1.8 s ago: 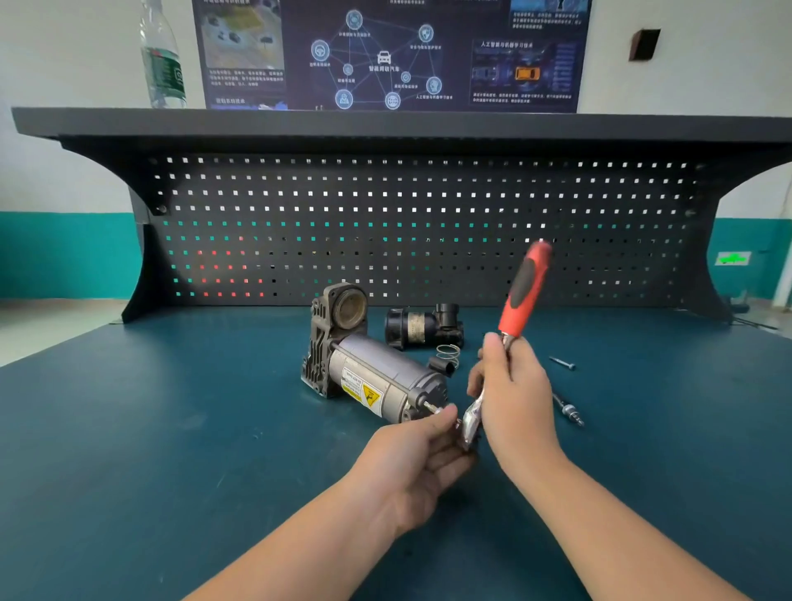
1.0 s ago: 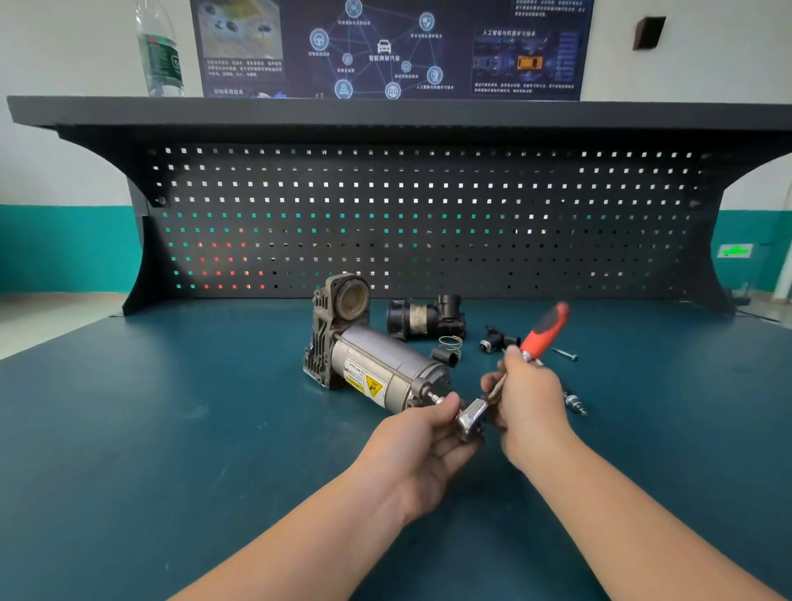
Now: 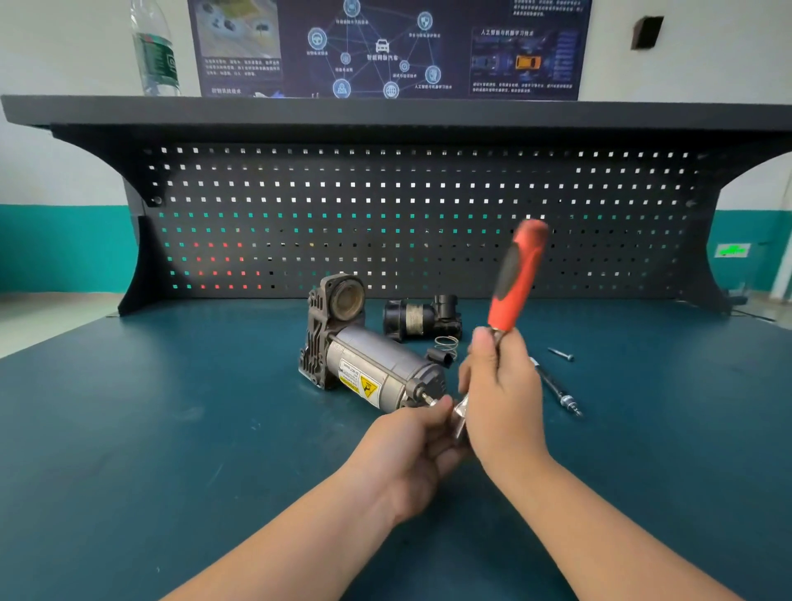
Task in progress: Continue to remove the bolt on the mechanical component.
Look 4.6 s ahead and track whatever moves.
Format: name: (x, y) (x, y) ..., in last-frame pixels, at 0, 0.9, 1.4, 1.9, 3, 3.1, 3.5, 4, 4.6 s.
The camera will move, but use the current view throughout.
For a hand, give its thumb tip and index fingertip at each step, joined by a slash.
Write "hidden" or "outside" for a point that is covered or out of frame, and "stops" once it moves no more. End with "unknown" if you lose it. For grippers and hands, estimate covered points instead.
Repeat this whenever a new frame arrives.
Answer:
ratchet wrench with red and black handle: (497, 332) (403, 389) (508, 384) (451, 346) (505, 355) (507, 344) (405, 396) (503, 383) (414, 399)
left hand: (458, 408)/(472, 407) (426, 406)/(442, 400) (461, 407)/(472, 408) (460, 409)/(473, 410) (464, 396)/(472, 403) (466, 395)/(475, 403) (430, 414)/(442, 401) (465, 403)/(471, 405) (443, 408)/(457, 399)
right hand: (479, 325)/(470, 355) (395, 390)/(404, 391) (501, 368)/(489, 382) (432, 348)/(437, 362) (492, 340)/(481, 357) (495, 331)/(483, 353) (401, 387)/(408, 389) (492, 372)/(486, 381) (405, 391)/(411, 390)

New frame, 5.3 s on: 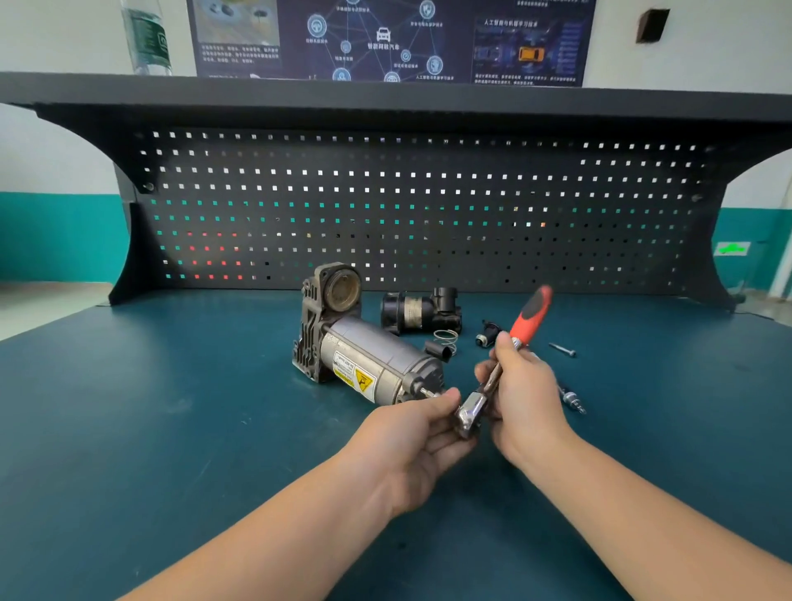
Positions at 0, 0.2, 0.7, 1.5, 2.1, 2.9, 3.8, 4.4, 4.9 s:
ratchet wrench with red and black handle: (510, 349) (477, 333) (506, 321) (423, 377) (513, 341) (507, 381) (515, 335) (424, 374) (508, 373)
left hand: (466, 398)/(474, 405) (470, 395)/(481, 402) (465, 400)/(476, 401) (450, 389)/(467, 386) (460, 397)/(470, 406) (465, 399)/(472, 404) (466, 400)/(476, 403) (448, 402)/(467, 397) (464, 398)/(474, 403)
right hand: (501, 331)/(490, 350) (456, 331)/(454, 351) (488, 313)/(480, 344) (416, 369)/(422, 374) (499, 328)/(484, 350) (497, 367)/(487, 376) (504, 323)/(489, 347) (415, 367)/(413, 364) (501, 356)/(489, 369)

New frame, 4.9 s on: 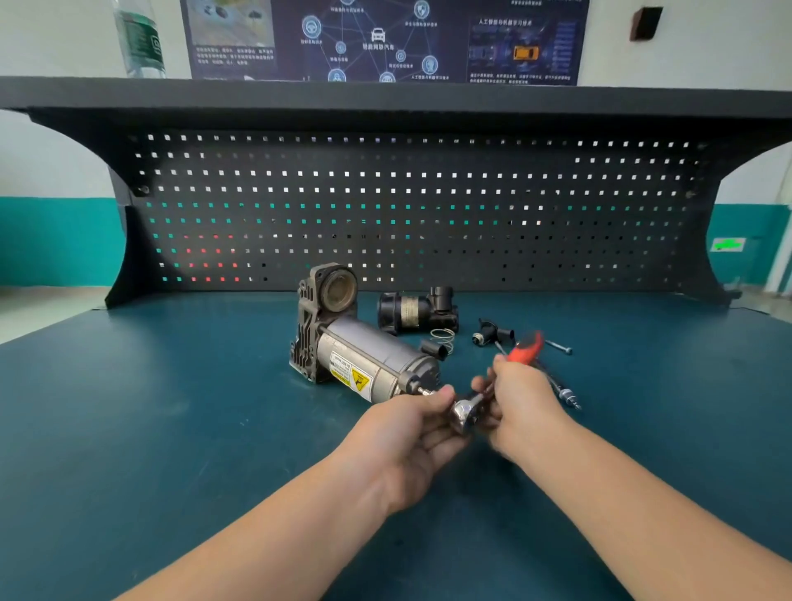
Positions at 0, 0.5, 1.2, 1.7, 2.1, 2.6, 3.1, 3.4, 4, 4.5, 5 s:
ratchet wrench with red and black handle: (504, 371) (432, 361) (504, 365) (413, 375) (512, 351) (436, 355) (510, 340) (509, 346) (497, 319) (510, 327) (472, 328)
left hand: (459, 397)/(470, 401) (447, 400)/(460, 399) (460, 401)/(467, 397) (443, 390)/(469, 390) (462, 398)/(473, 403) (455, 392)/(470, 395) (461, 397)/(472, 405) (463, 394)/(472, 405) (459, 396)/(470, 401) (461, 394)/(469, 403) (461, 407)/(476, 406)
right hand: (496, 354)/(484, 368) (419, 355)/(421, 357) (497, 348)/(482, 363) (404, 370)/(414, 375) (502, 334)/(487, 352) (418, 354)/(418, 359) (497, 326)/(483, 348) (499, 331)/(485, 349) (478, 313)/(472, 345) (499, 315)/(484, 341) (451, 330)/(457, 354)

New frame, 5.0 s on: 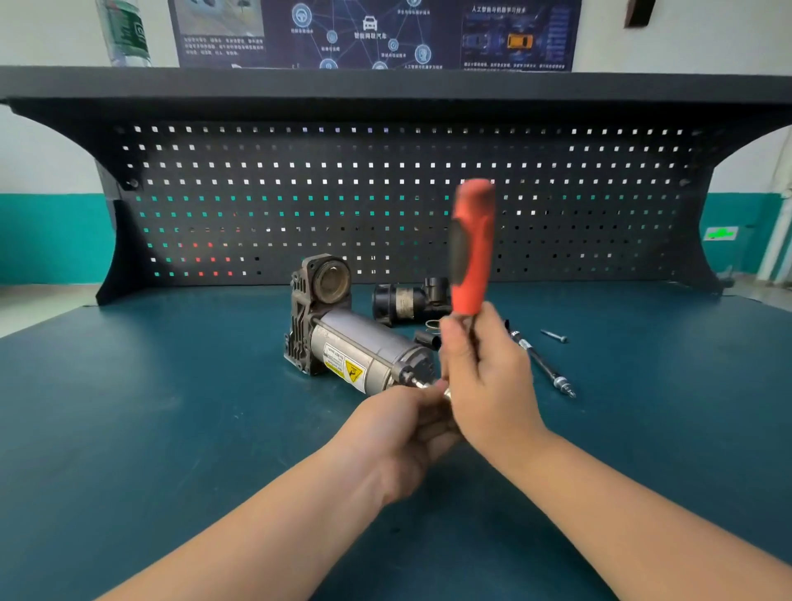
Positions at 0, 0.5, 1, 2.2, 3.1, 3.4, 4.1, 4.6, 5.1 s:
ratchet wrench with red and black handle: (465, 316) (506, 325) (454, 322) (475, 308) (406, 360) (460, 317) (482, 304) (487, 307) (501, 316)
left hand: (455, 395)/(470, 394) (457, 390)/(465, 395) (449, 397)/(465, 391) (450, 394)/(466, 391) (432, 389)/(458, 386) (451, 395)/(462, 397) (452, 386)/(459, 391) stops
right hand: (444, 318)/(450, 342) (497, 310)/(480, 334) (433, 327)/(440, 347) (452, 304)/(454, 336) (393, 355)/(404, 361) (437, 320)/(445, 345) (461, 298)/(458, 332) (467, 299)/(460, 334) (487, 303)/(474, 329)

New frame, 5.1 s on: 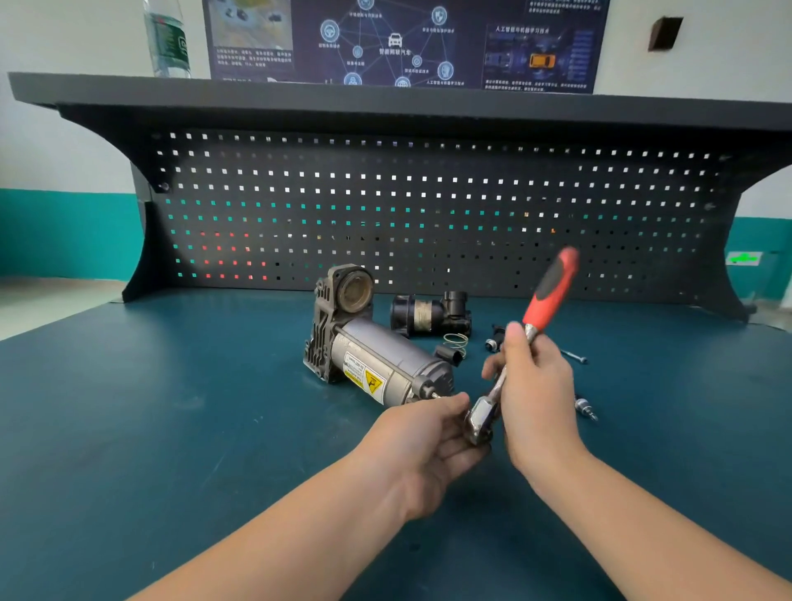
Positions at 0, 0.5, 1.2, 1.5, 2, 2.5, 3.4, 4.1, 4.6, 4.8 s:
ratchet wrench with red and black handle: (527, 335) (482, 337) (511, 323) (439, 384) (515, 376) (432, 384) (496, 328) (518, 363) (450, 368) (467, 351)
left hand: (476, 402)/(485, 408) (476, 411)/(490, 405) (477, 405)/(487, 408) (461, 399)/(476, 398) (477, 407)/(486, 407) (456, 404)/(470, 397) (474, 405)/(489, 407) (479, 406)/(490, 407) (473, 400)/(495, 393) (473, 411)/(497, 406)
right hand: (514, 320)/(499, 346) (463, 343)/(466, 364) (490, 318)/(486, 350) (426, 379)/(432, 379) (504, 357)/(495, 375) (425, 374)/(427, 373) (474, 325)/(476, 353) (506, 346)/(494, 363) (433, 364)/(443, 376) (447, 354)/(456, 373)

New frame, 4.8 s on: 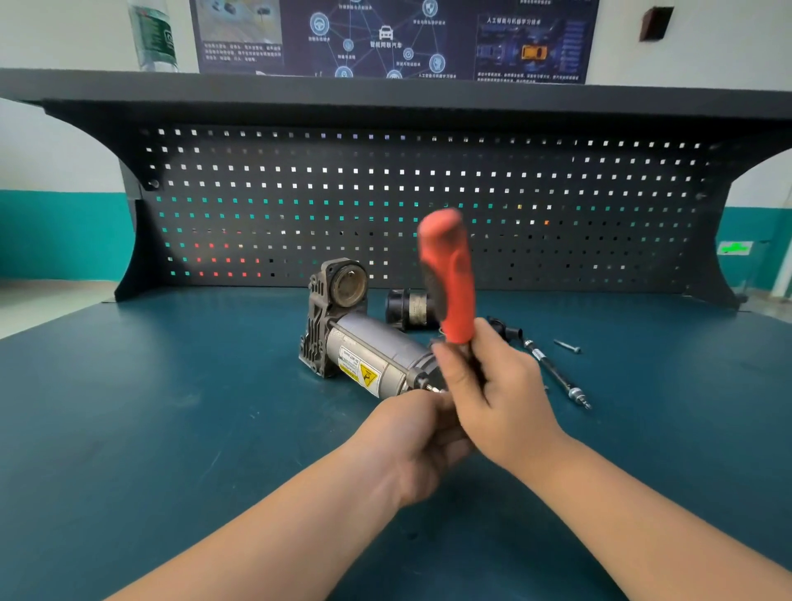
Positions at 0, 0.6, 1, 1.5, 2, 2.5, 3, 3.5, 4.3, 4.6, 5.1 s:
ratchet wrench with red and black handle: (460, 342) (514, 332) (422, 366) (518, 326) (512, 318) (485, 322) (513, 357) (427, 378) (500, 311) (441, 352) (511, 352)
left hand: (468, 401)/(491, 395) (472, 393)/(483, 400) (467, 383)/(482, 370) (473, 393)/(483, 400) (472, 393)/(480, 401) (468, 403)/(484, 397) (470, 399)/(477, 398) (454, 399)/(471, 388) (469, 392)/(477, 396) (471, 391)/(484, 382) (465, 397)/(475, 396)
right hand: (441, 345)/(450, 364) (501, 317)/(493, 342) (410, 365)/(419, 374) (505, 314)/(495, 340) (494, 306)/(486, 341) (461, 322)/(462, 350) (503, 336)/(492, 355) (416, 372)/(417, 374) (481, 304)/(476, 338) (425, 357)/(428, 369) (503, 331)/(491, 352)

